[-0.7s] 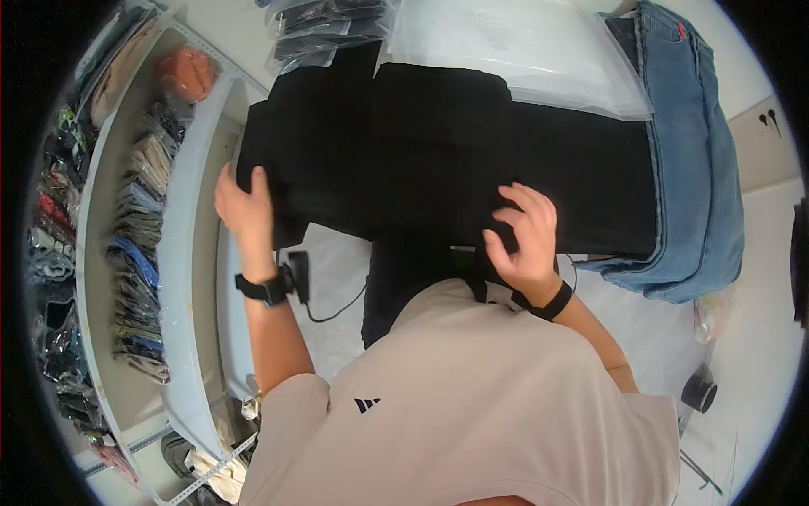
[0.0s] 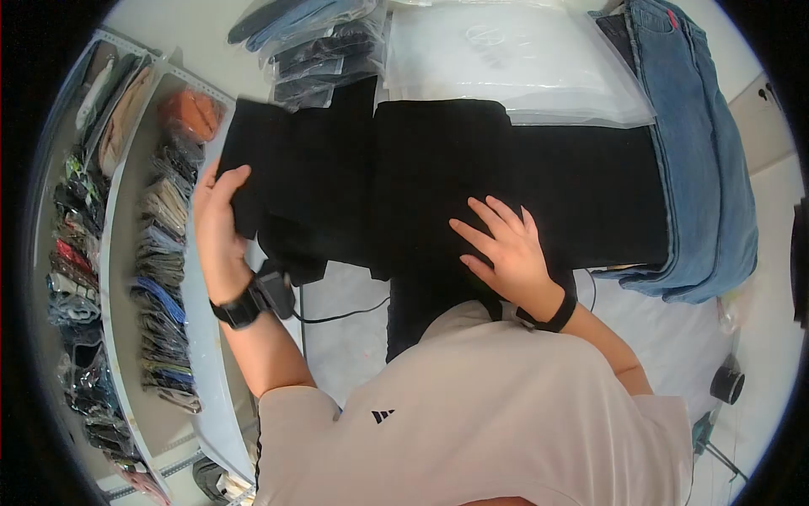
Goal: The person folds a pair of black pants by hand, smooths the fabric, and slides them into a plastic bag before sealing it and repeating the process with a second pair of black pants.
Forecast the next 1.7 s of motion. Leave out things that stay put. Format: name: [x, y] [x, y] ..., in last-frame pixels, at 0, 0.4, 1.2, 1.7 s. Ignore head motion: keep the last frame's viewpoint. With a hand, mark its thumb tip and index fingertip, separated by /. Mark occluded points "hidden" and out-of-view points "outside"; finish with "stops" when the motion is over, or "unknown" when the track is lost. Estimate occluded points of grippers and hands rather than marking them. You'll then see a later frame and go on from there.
black pants: [404, 183] [455, 165] [451, 175] [436, 178]
left hand: [251, 167]/[253, 151] [457, 217]/[463, 185] [406, 275]/[410, 242] [384, 193]/[365, 172]
right hand: [469, 258]/[456, 225] [471, 261]/[471, 239] [487, 154]/[517, 117] [481, 170]/[473, 181]

